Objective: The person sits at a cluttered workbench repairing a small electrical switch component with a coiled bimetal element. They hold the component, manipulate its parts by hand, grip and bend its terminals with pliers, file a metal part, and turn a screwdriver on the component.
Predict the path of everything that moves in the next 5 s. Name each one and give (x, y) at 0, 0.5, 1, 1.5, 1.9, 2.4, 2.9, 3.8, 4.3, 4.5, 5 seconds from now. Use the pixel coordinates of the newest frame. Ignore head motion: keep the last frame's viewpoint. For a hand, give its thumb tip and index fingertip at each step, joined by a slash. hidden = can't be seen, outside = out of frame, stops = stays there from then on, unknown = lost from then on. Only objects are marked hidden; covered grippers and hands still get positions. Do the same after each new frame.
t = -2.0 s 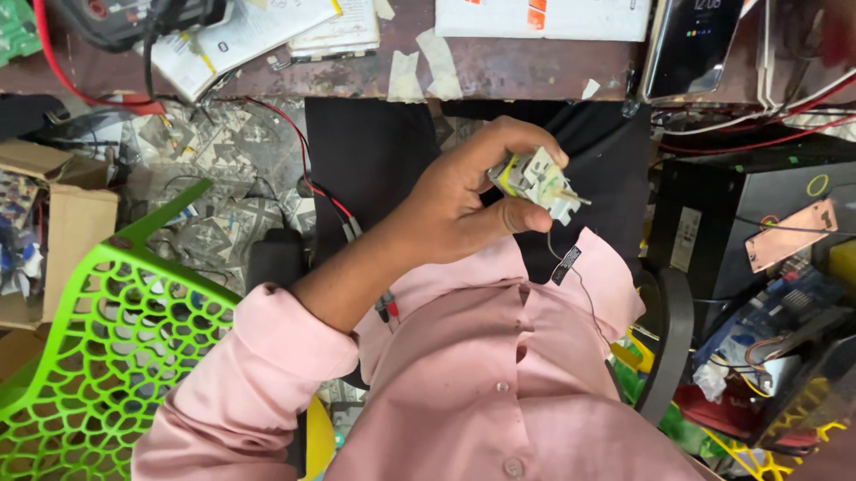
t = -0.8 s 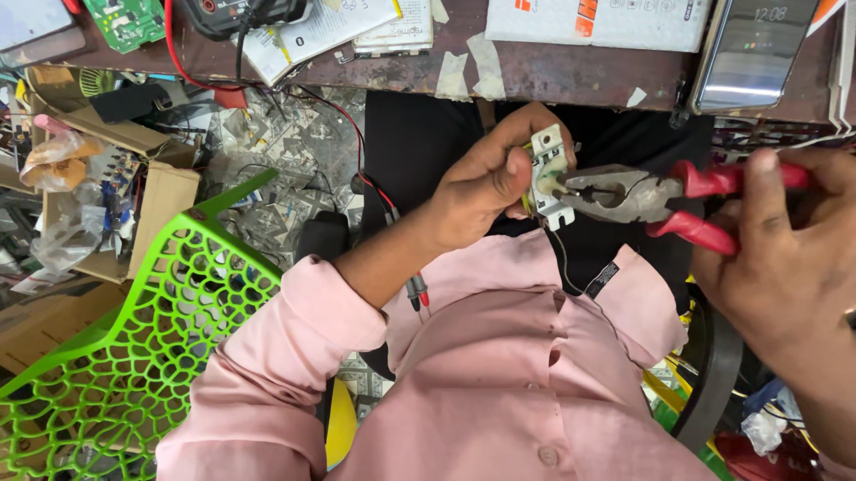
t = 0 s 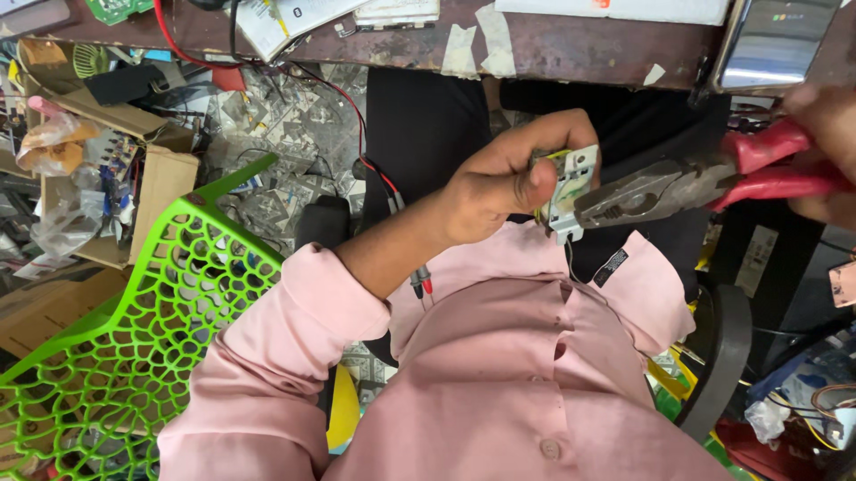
small metal switch component with yellow band: (566, 190) (565, 180) (562, 165) (563, 135) (544, 125) (544, 146) (534, 107) (555, 137) (555, 136) (556, 138) (561, 145)
red-handled pliers: (722, 178) (716, 160) (706, 157) (686, 187) (608, 231) (586, 266) (628, 216) (679, 155) (661, 158) (670, 153) (707, 140)
left hand: (536, 174)/(572, 189) (537, 164)/(568, 177) (529, 157)/(573, 153) (554, 169)/(576, 115) (561, 160)/(549, 102) (574, 160)/(553, 107) (524, 125)/(539, 83) (519, 134)/(568, 128) (523, 133)/(572, 128) (521, 136)/(572, 123) (527, 142)/(577, 140)
right hand: (741, 154)/(794, 79) (739, 132)/(785, 44) (739, 140)/(778, 48) (715, 212)/(743, 152) (577, 288)/(648, 196) (559, 423)/(559, 301) (635, 310)/(659, 191) (683, 168)/(701, 120) (690, 164)/(695, 113) (700, 164)/(704, 103) (747, 148)/(768, 89)

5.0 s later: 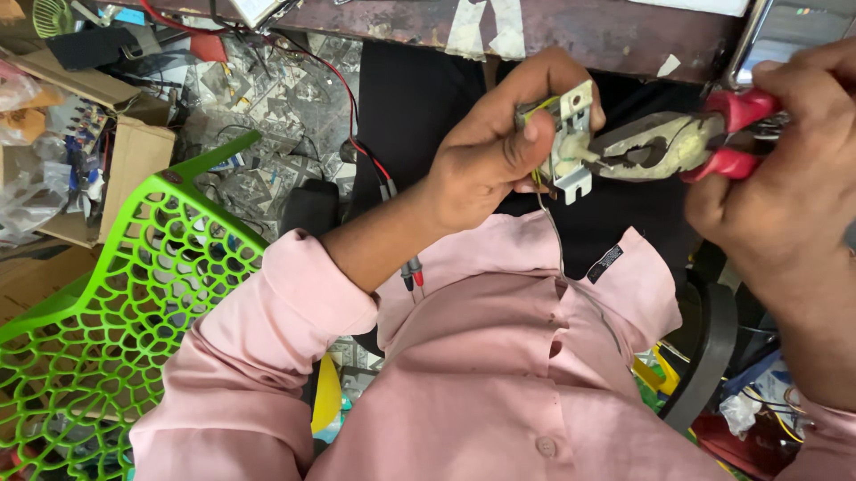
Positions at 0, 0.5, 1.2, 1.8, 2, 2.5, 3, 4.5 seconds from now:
small metal switch component with yellow band: (564, 139) (579, 141) (580, 138) (568, 168) (565, 164) (653, 149) (698, 259) (696, 265)
red-handled pliers: (706, 140) (707, 160) (687, 189) (616, 266) (607, 265) (689, 235) (764, 240) (762, 237)
left hand: (531, 134)/(580, 134) (550, 148)/(599, 123) (572, 188)/(598, 112) (598, 228)/(588, 129) (589, 229)/(580, 124) (629, 226)/(634, 105) (641, 264)/(699, 209) (637, 283)/(697, 216)
right hand: (744, 150)/(772, 91) (701, 157)/(747, 117) (675, 196)/(723, 162) (557, 298)/(639, 247) (547, 298)/(627, 240) (632, 305)/(642, 221) (652, 304)/(636, 248) (645, 287)/(624, 242)

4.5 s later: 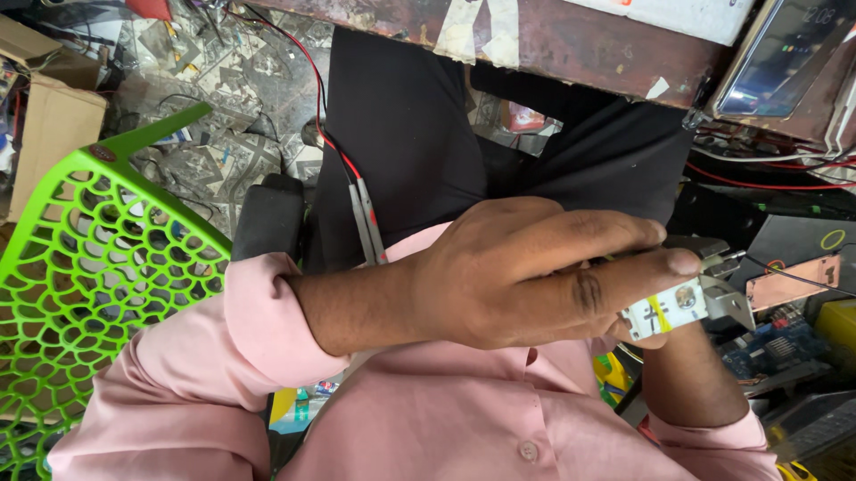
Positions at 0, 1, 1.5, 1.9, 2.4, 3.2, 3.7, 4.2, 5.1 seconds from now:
small metal switch component with yellow band: (671, 306) (662, 305) (648, 275) (609, 246) (572, 218) (611, 238) (615, 240) (613, 242) (558, 204)
red-handled pliers: (712, 259) (702, 258) (688, 244) (640, 265) (615, 264) (620, 272) (627, 276) (622, 276) (634, 260)
left hand: (611, 314)/(681, 264) (598, 300)/(665, 258) (595, 278)/(647, 228) (579, 263)/(630, 196) (571, 231)/(597, 177) (561, 229)/(603, 178) (566, 235)/(610, 178) (568, 235)/(608, 182) (572, 234)/(589, 181)
right hand: (604, 299)/(589, 258) (603, 299)/(581, 264) (616, 309)/(589, 263) (598, 288)/(592, 250) (591, 294)/(611, 241) (591, 329)/(573, 269) (595, 328)/(596, 301) (591, 323)/(576, 272) (617, 286)/(635, 222)

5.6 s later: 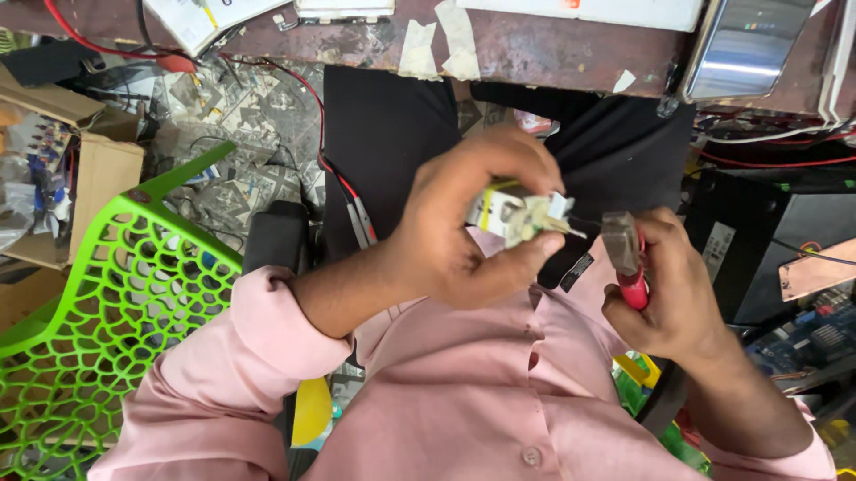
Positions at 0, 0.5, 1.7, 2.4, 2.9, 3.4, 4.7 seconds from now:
small metal switch component with yellow band: (516, 214) (516, 186) (510, 195) (522, 205) (520, 194) (541, 212) (540, 214)
red-handled pliers: (627, 265) (695, 222) (730, 106) (733, 124) (763, 148) (713, 167) (697, 166)
left hand: (552, 237)/(535, 184) (510, 241)/(531, 136) (504, 239)/(530, 168) (517, 247)/(541, 181) (512, 238)/(544, 171) (547, 260)/(561, 192) (568, 276)/(563, 203)
right hand: (617, 288)/(631, 227) (660, 286)/(640, 201) (736, 126)/outside (739, 147)/(783, 26) (771, 165)/(807, 119) (699, 148)/(754, 91) (686, 153)/(720, 81)

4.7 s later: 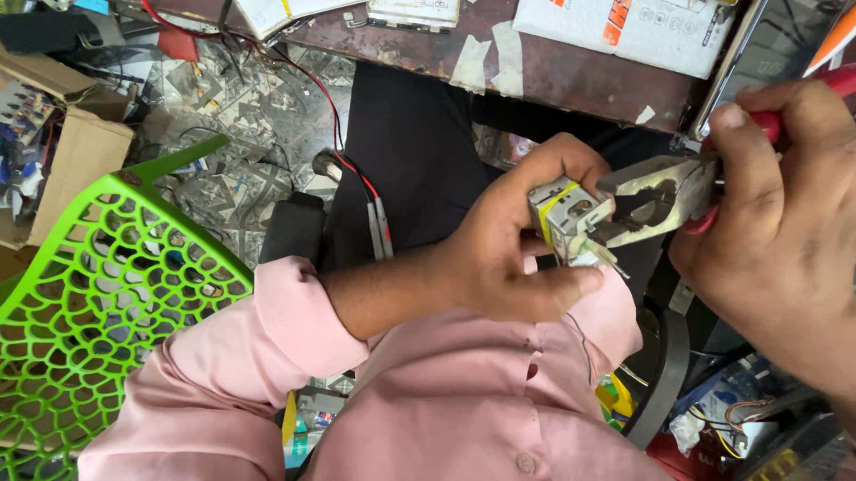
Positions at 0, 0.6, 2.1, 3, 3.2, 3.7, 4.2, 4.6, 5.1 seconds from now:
small metal switch component with yellow band: (570, 216) (551, 222) (558, 231) (571, 250) (572, 250) (575, 240) (582, 236) (584, 245) (585, 242)
red-handled pliers: (709, 184) (682, 188) (730, 205) (724, 200) (727, 207) (725, 214) (695, 219) (719, 214) (715, 217)
left hand: (591, 273)/(592, 208) (554, 257)/(565, 207) (562, 273)/(572, 210) (567, 288)/(594, 236) (570, 289)/(597, 233) (574, 275)/(598, 225) (579, 274)/(604, 225) (577, 284)/(608, 237) (583, 277)/(607, 241)
right hand: (694, 176)/(740, 116) (677, 176)/(706, 117) (704, 193)/(760, 134) (678, 191)/(781, 130) (675, 203)/(787, 148) (697, 199)/(771, 165) (709, 214)/(718, 170) (681, 208)/(737, 175) (719, 233)/(729, 190)

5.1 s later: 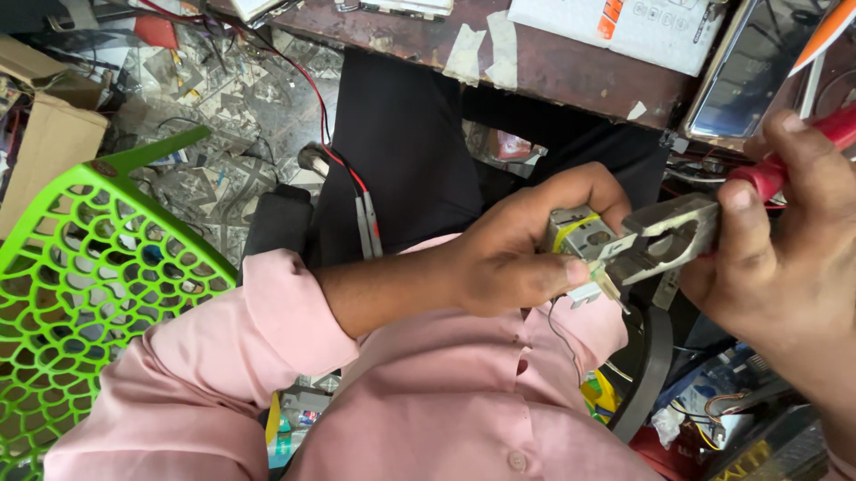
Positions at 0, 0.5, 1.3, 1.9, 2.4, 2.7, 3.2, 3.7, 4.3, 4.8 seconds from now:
small metal switch component with yellow band: (584, 240) (589, 235) (589, 233) (582, 238) (576, 256) (575, 260) (557, 238) (538, 194) (525, 188) (577, 179)
red-handled pliers: (716, 216) (715, 214) (701, 209) (691, 217) (690, 229) (683, 238) (683, 227) (622, 123) (538, 19) (550, 29)
left hand: (583, 277)/(606, 240) (591, 267)/(608, 229) (600, 267)/(610, 224) (596, 272)/(598, 232) (597, 291)/(578, 252) (588, 299)/(586, 253) (562, 273)/(575, 229) (548, 222)/(551, 184) (540, 217)/(538, 181) (602, 222)/(575, 159)
right hand: (715, 233)/(736, 188) (720, 218)/(733, 184) (691, 195)/(716, 168) (698, 205)/(693, 171) (680, 234)/(689, 190) (687, 240)/(681, 195) (696, 244)/(682, 180) (610, 158)/(640, 81) (533, 90)/(538, 8) (605, 216)/(626, 163)

